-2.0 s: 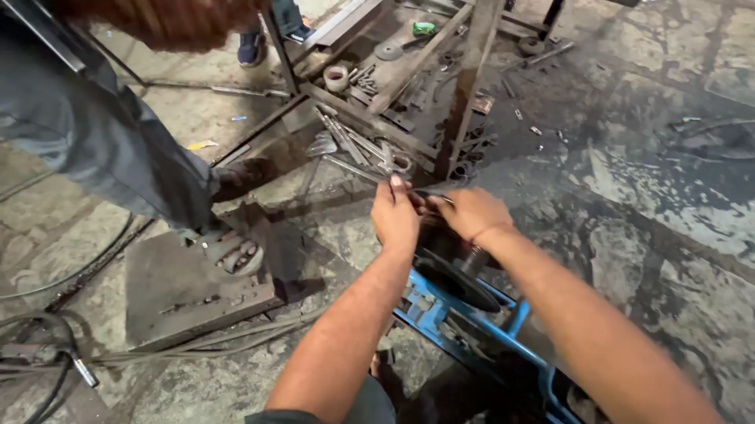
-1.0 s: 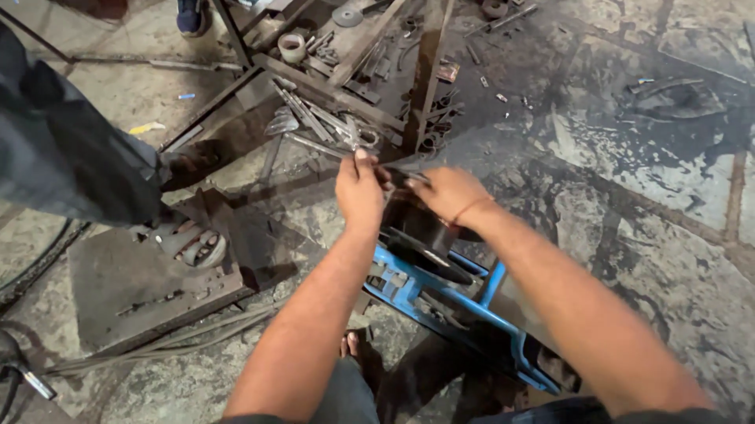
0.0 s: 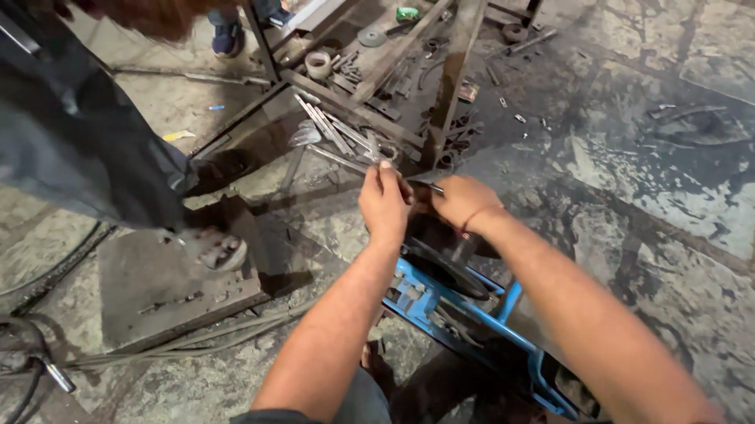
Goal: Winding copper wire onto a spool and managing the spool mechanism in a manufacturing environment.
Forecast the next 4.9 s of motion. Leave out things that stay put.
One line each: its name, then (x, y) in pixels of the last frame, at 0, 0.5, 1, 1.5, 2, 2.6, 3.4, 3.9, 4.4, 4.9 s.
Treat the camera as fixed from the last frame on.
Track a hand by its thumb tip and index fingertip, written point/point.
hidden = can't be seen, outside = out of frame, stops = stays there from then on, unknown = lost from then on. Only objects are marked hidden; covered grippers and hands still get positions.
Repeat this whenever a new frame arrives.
copper wire strand: (380, 170) (393, 160) stops
left hand: (386, 161)/(398, 177) (398, 154)/(412, 174) stops
right hand: (435, 197)/(440, 194) (469, 209)/(472, 208) (469, 209)/(471, 207) (469, 207)/(468, 207) (466, 207)/(469, 210) (469, 208)/(470, 202) stops

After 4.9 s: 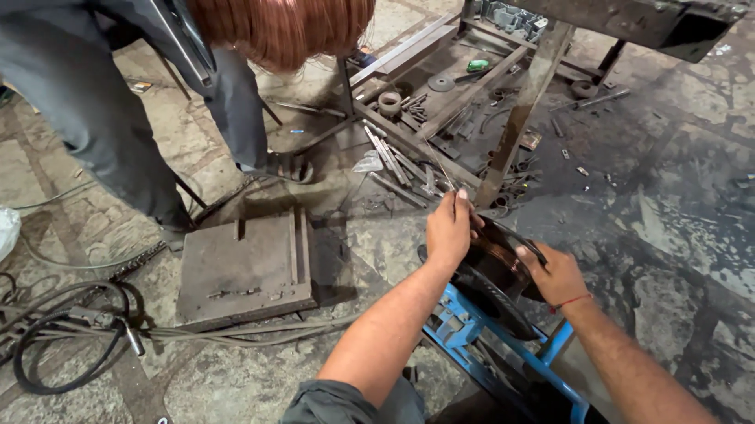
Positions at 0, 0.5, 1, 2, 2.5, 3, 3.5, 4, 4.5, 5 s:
right hand: (520, 249)/(522, 246) (520, 248)/(523, 248) (521, 249)/(524, 247) (539, 275)/(546, 278) (496, 235)/(504, 220) (504, 244)/(507, 246) (522, 258)/(528, 261) (520, 256)/(525, 256) stops

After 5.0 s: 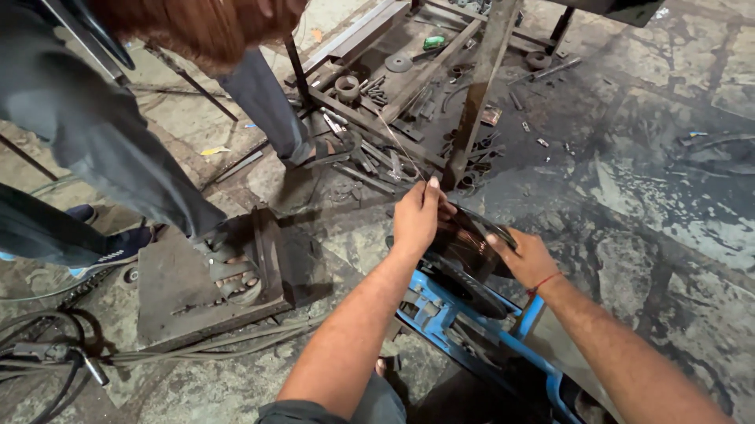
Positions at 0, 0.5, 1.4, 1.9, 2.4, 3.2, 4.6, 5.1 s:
copper wire strand: (426, 185) (423, 186) (421, 184) (421, 187) (399, 188) (401, 187) (402, 187) (412, 186)
left hand: (433, 180)/(443, 200) (430, 180)/(439, 199) (429, 179)/(438, 199) (428, 182)/(437, 201) (403, 181)/(417, 197) (405, 180)/(421, 200) (408, 180)/(422, 200) (416, 181)/(427, 201)
right hand: (491, 237)/(496, 237) (492, 237)/(497, 238) (501, 249)/(507, 252) (496, 242)/(494, 216) (510, 250)/(517, 250) (465, 223)/(479, 228) (496, 248)/(504, 243) (456, 217)/(460, 219)

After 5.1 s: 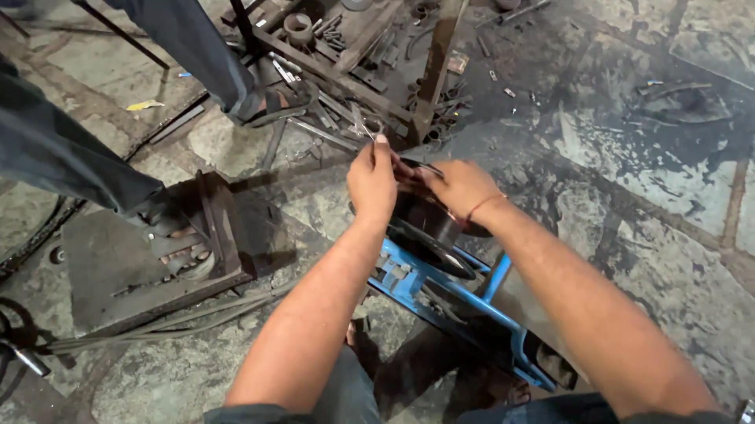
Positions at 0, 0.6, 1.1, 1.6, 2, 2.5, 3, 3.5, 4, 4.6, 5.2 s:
left hand: (378, 138)/(390, 160) (385, 146)/(390, 155) (394, 142)/(404, 162) stops
right hand: (420, 176)/(424, 178) (466, 201)/(481, 209) (470, 197)/(473, 192) (466, 198)/(469, 191) (464, 198)/(467, 193) (465, 198)/(469, 190) (466, 197)/(467, 198) (465, 198)/(467, 197) (465, 197)/(466, 198) (464, 198)/(465, 194) (462, 196)/(463, 191)

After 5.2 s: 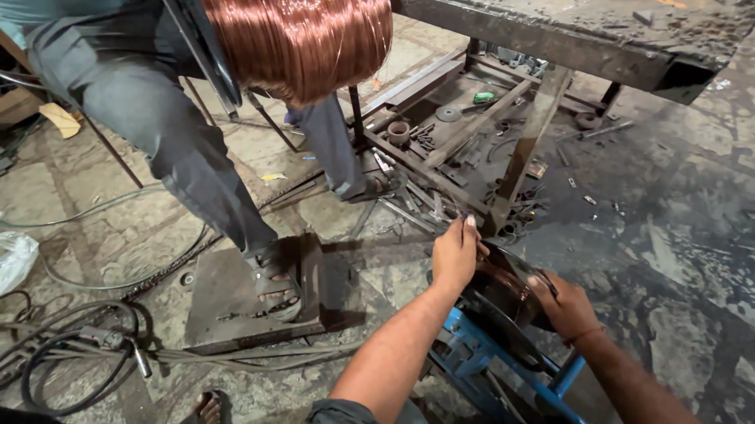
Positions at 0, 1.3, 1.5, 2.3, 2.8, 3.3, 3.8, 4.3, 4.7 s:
right hand: (533, 280)/(534, 275) (539, 281)/(546, 286) (539, 282)/(544, 282) (537, 281)/(538, 282) (537, 281)/(540, 277) stops

